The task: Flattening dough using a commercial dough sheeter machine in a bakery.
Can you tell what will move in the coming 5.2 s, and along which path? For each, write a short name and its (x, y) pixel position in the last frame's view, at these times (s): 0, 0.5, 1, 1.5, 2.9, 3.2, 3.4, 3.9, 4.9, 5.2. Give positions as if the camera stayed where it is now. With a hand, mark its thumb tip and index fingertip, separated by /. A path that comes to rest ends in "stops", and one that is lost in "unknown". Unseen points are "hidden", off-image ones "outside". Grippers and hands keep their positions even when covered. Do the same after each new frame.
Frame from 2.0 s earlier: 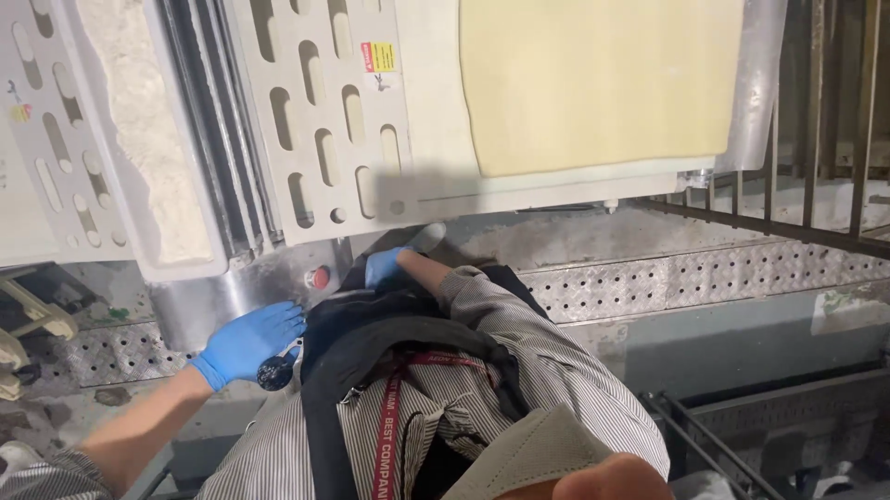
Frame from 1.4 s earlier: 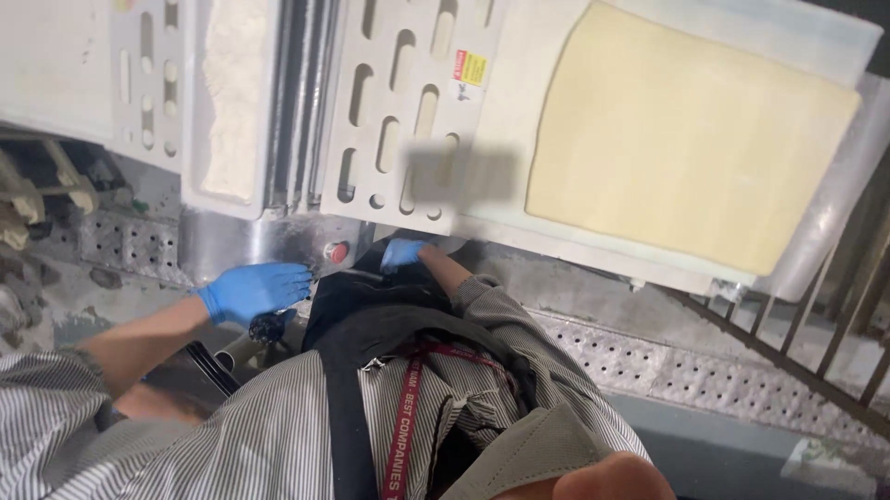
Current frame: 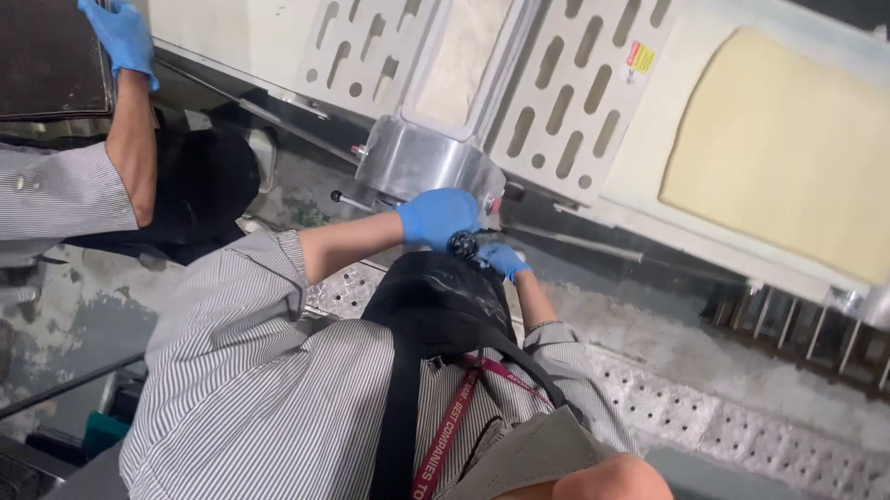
sheeter lever with large speckled black knob: (463, 246) (480, 224) (478, 231) (494, 226) (483, 242) (485, 242) (484, 239) (484, 238) (499, 249) (499, 247)
metal control bar with black ball ends: (406, 228) (431, 231) (494, 253) (513, 244) (492, 259) (495, 259) (494, 257) (496, 254) (447, 238) (442, 234)
left hand: (464, 245)/(460, 233) (479, 234)/(474, 218) (466, 238)/(487, 224) (483, 238)/(509, 218) (482, 241)/(494, 230) (485, 239)/(494, 230) (484, 238)/(494, 229) (487, 236)/(492, 229) (498, 248)/(492, 232) (492, 248)/(493, 232)
right hand: (475, 252)/(476, 255) (475, 238)/(487, 241) (483, 247)/(484, 236) (489, 249)/(487, 235) (492, 248)/(487, 238) (495, 248)/(489, 238) (497, 248)/(492, 241) (496, 252)/(490, 242) (480, 259)/(492, 228) (480, 257)/(493, 227)

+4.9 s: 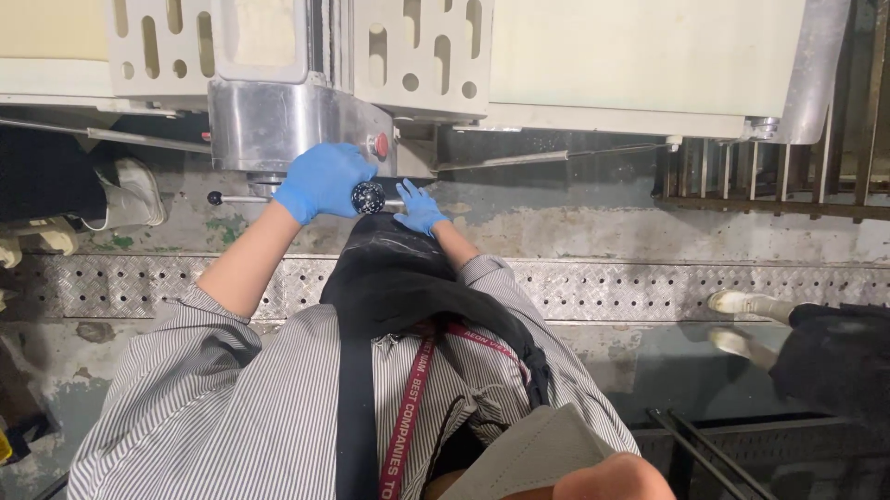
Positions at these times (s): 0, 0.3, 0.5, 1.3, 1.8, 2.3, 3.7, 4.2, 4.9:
pale yellow dough sheet: (50, 28) (50, 28) (50, 28) (50, 28) (537, 52) (599, 36) (639, 17) stops
sheeter lever with large speckled black knob: (367, 197) (364, 195) (364, 199) (361, 195) (400, 196) (413, 205) (354, 213) (321, 205) (321, 205)
metal control bar with black ball ends: (309, 201) (302, 199) (290, 201) (280, 196) (323, 189) (323, 189) (370, 205) (347, 214) (343, 205)
left hand: (369, 197)/(358, 181) (362, 199)/(357, 181) (368, 202)/(360, 188) (379, 194)/(365, 188) (397, 188)/(389, 186) (408, 210)/(403, 192) (359, 197)/(363, 182) (319, 201)/(331, 191) (326, 181)/(333, 176)
right hand: (393, 218)/(397, 182) (393, 215)/(398, 180) (392, 215)/(398, 181) (438, 185)/(434, 173) (578, 47)/(583, 41) (677, 25)/(673, 44) (415, 224)/(413, 222) (398, 219)/(388, 220) (402, 216)/(397, 217)

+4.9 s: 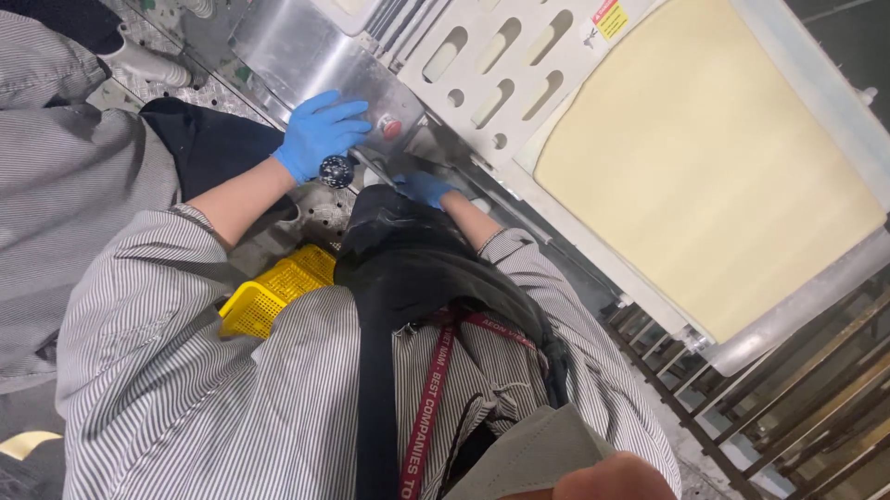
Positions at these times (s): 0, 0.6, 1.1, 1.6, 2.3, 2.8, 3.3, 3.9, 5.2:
pale yellow dough sheet: (706, 167) (706, 167) (706, 167) (706, 167) (684, 168) (655, 148) (629, 109) (599, 77) hidden
sheeter lever with large speckled black knob: (335, 171) (407, 171) (387, 181) (380, 195) (355, 188) (355, 188) (355, 188) (355, 188) (410, 204)
metal control bar with black ball ends: (355, 156) (352, 111) (332, 126) (356, 155) (356, 155) (356, 155) (356, 155) (356, 155) (354, 147)
left hand: (352, 137)/(361, 137) (431, 159)/(419, 147) (410, 169)/(403, 159) (392, 215)/(408, 171) (375, 136)/(397, 121) (358, 123)/(369, 118) (352, 116)/(361, 112) (364, 118)/(370, 118) (423, 190)/(412, 176)
right hand: (400, 191)/(395, 188) (430, 179)/(436, 164) (422, 181)/(436, 162) (486, 196)/(482, 189) (681, 168)/(727, 158) (784, 142)/(774, 147) (682, 103)/(688, 95) (598, 98)/(594, 95) (431, 206)/(438, 202)

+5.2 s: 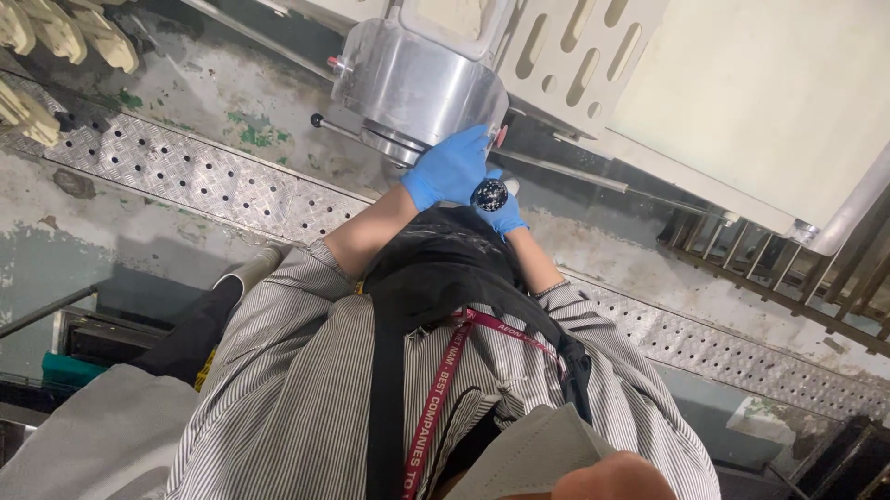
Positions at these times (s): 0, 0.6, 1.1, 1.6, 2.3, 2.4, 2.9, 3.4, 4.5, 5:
sheeter lever with large speckled black knob: (491, 194) (491, 198) (494, 183) (285, 195) stops
metal control bar with black ball ends: (396, 160) (386, 157) (289, 166) (289, 166) (289, 166) (289, 166) (289, 166) (289, 166) (289, 166) (329, 155)
left hand: (497, 179)/(482, 169) (496, 178)/(486, 160) (476, 180)/(495, 152) (415, 177)/(414, 158) (473, 190)/(483, 175) (477, 197)/(488, 183) (489, 194)/(501, 178) (484, 191)/(491, 175) (379, 205)/(383, 207) (405, 181)/(409, 181)

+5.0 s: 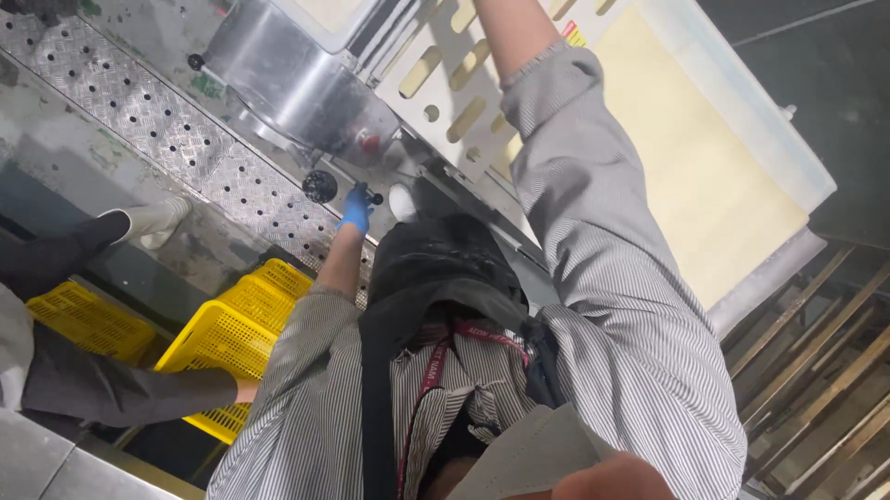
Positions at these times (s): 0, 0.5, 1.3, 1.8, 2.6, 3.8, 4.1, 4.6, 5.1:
pale yellow dough sheet: (688, 160) (688, 160) (688, 160) (688, 160) (631, 199) (617, 206) (632, 214) (610, 202) (611, 184)
metal control bar with black ball ends: (285, 132) (277, 144) (337, 175) (331, 208) stops
left hand: (364, 178)/(369, 179) (374, 166)/(376, 163) (378, 197)/(362, 195) (423, 199)/(413, 184) (469, 199)/(467, 167) (514, 190)/(517, 181) (542, 210)/(537, 186) (542, 246)/(544, 228) (339, 181)/(340, 183)

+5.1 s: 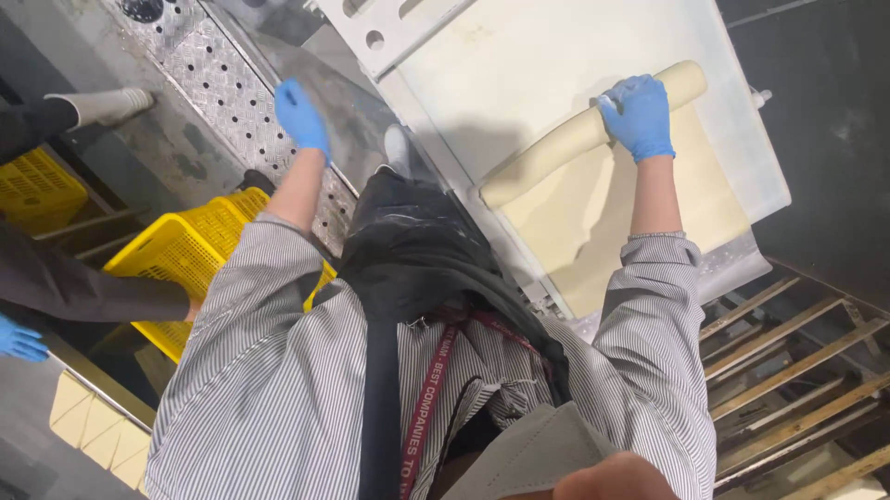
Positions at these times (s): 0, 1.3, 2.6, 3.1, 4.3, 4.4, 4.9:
pale yellow dough sheet: (591, 139) (604, 136) (640, 155) (580, 139) (604, 141) (604, 146) (609, 147)
metal control bar with black ball ends: (275, 87) (275, 87) (275, 87) (173, 12) (299, 96) stops
left hand: (302, 83)/(303, 86) (507, 164)/(518, 129) (527, 188)/(543, 169) (288, 77)/(252, 48) (554, 143)/(576, 103) (568, 120)/(586, 78) (559, 66)/(574, 97)
right hand: (600, 97)/(610, 102) (590, 58)/(602, 60) (572, 70)/(593, 84) (595, 163)/(596, 162) (590, 162)/(584, 137) (591, 162)/(586, 137) (561, 129)/(590, 142)

